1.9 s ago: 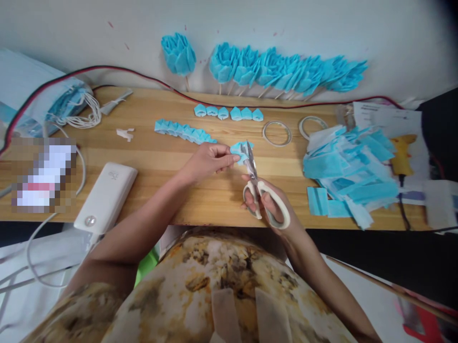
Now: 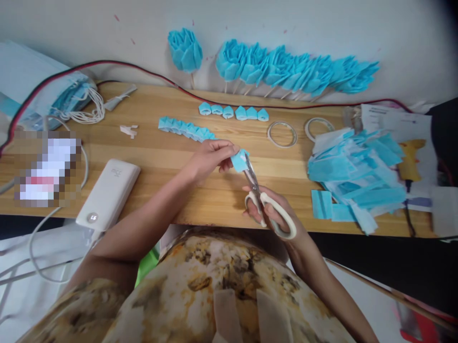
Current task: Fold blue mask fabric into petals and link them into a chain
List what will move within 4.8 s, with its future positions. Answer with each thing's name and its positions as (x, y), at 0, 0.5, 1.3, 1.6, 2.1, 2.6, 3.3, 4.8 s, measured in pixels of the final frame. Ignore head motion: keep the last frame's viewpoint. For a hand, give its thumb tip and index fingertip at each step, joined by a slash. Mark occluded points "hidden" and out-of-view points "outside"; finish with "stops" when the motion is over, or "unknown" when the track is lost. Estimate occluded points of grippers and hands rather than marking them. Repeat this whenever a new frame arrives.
white-handled scissors: (258, 192) (261, 188) (250, 191) (252, 191) (251, 192) (257, 189) (264, 187) (309, 221)
blue and white mask fabric piece: (240, 161) (247, 158) (236, 161) (240, 161) (242, 168) (245, 162) (240, 149) (246, 164)
left hand: (245, 149)/(233, 161) (251, 153)/(233, 162) (237, 147)/(233, 154) (246, 148)/(239, 157) (248, 153)/(240, 161) (246, 151)/(247, 138) (258, 161)/(239, 169) (254, 169)/(232, 174)
right hand: (263, 206)/(240, 189) (273, 201)/(244, 183) (262, 206)/(240, 187) (267, 205)/(244, 187) (264, 210)/(243, 185) (272, 203)/(243, 183) (269, 201)/(243, 186) (302, 215)/(273, 193)

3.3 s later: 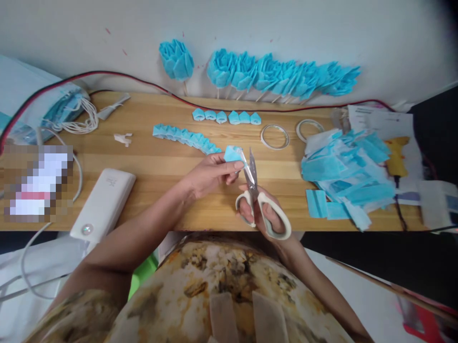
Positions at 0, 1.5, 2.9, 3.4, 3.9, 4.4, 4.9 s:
white-handled scissors: (255, 192) (300, 224) (282, 181) (286, 186) stops
blue and white mask fabric piece: (233, 154) (240, 168) (225, 198) (227, 196) (211, 181) (221, 179) (240, 177)
left hand: (252, 166)/(234, 173) (249, 173)/(227, 179) (238, 195)/(233, 194) (235, 195)/(235, 194) (215, 165)/(212, 168) (226, 162)/(218, 166) (206, 159)/(205, 167)
right hand: (264, 204)/(239, 190) (297, 217)/(268, 195) (280, 183)/(279, 168) (234, 152)/(233, 156) (222, 136)/(214, 137) (226, 182)/(220, 158) (249, 184)/(236, 175)

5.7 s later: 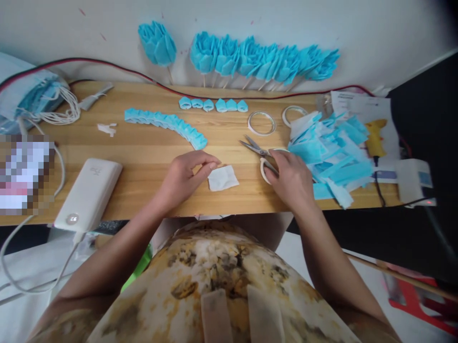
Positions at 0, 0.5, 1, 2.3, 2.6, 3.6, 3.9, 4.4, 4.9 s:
white-handled scissors: (266, 157) (273, 162) (252, 181) (270, 179) (264, 163) stops
left hand: (216, 164)/(217, 168) (224, 156)/(225, 164) (236, 158)/(233, 149) (148, 108)/(144, 124) (72, 100)/(82, 129) (105, 115)/(95, 126) (103, 120)/(96, 121) (99, 116)/(97, 124) (95, 116)/(97, 113)
right hand: (268, 166)/(267, 152) (283, 162)/(259, 163) (264, 182)/(247, 184) (273, 180)/(263, 175) (266, 170)/(268, 159) (271, 169)/(268, 160) (272, 167)/(268, 159) (270, 169)/(266, 161) (270, 175)/(267, 164)

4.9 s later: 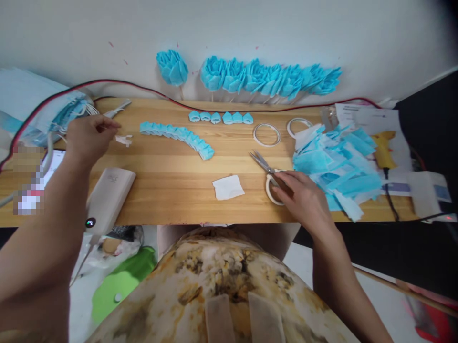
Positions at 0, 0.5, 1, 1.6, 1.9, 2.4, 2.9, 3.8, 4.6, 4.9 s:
white-handled scissors: (272, 173) (263, 169) (262, 170) (261, 169) (261, 169) (261, 169) (261, 169) (262, 168) (265, 168) (267, 165)
left hand: (115, 129)/(116, 126) (113, 133)/(119, 123) (121, 135)/(121, 137) (116, 138)/(113, 140) (119, 139)/(119, 142) (125, 136)/(118, 141) (118, 136)/(117, 140) (119, 131)/(127, 132) (177, 136)/(164, 144) (213, 121)/(196, 149)
right hand: (276, 185)/(273, 174) (264, 176)/(262, 167) (266, 181)/(263, 172) (264, 181)/(261, 174) (265, 181)/(261, 174) (265, 181)/(261, 174) (265, 182)/(262, 174) (264, 182)/(262, 174) (266, 179)/(263, 171) (264, 175)/(259, 168)

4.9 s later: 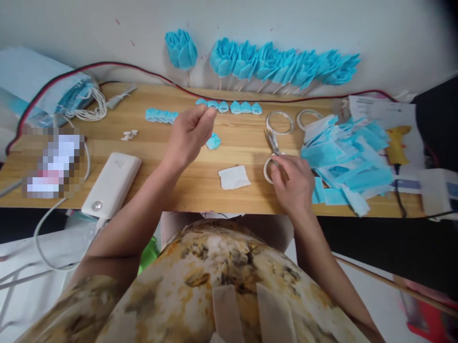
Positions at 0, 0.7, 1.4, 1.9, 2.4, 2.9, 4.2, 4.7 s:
white-handled scissors: (276, 154) (291, 159) stops
blue and white mask fabric piece: (234, 177) (237, 153) (234, 136) (239, 137) (239, 135) (238, 136) (245, 138) (238, 133)
left hand: (225, 104)/(205, 134) (239, 122)/(246, 135) (238, 133)/(237, 134) (241, 130)/(242, 137) (246, 145)/(240, 129) (240, 142)/(239, 129) (244, 139)/(240, 147) (238, 134)/(234, 142)
right hand: (271, 165)/(266, 159) (252, 145)/(250, 147) (250, 146)/(244, 139) (249, 143)/(247, 148) (250, 144)/(248, 147) (248, 145)/(247, 147) (244, 145)/(242, 132) (248, 149)/(243, 134)

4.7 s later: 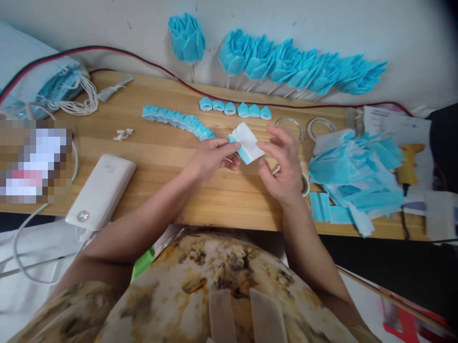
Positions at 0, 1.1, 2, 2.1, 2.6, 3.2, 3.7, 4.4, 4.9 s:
blue and white mask fabric piece: (246, 143) (248, 143) (247, 144) (247, 144) (248, 146) (254, 144) (256, 147) (253, 161) (253, 161)
left hand: (245, 143)/(241, 152) (246, 150)/(241, 161) (244, 150)/(240, 160) (243, 151)/(240, 160) (244, 153)/(241, 163) (258, 158)/(249, 161) (251, 152)/(244, 160) (248, 161)/(241, 171) (247, 160)/(241, 170)
right hand: (256, 161)/(253, 147) (255, 154)/(256, 156) (248, 162)/(243, 160) (250, 160)/(245, 159) (253, 156)/(255, 150) (255, 153)/(254, 147) (245, 159)/(248, 149) (254, 154)/(256, 152) (269, 145)/(260, 143)

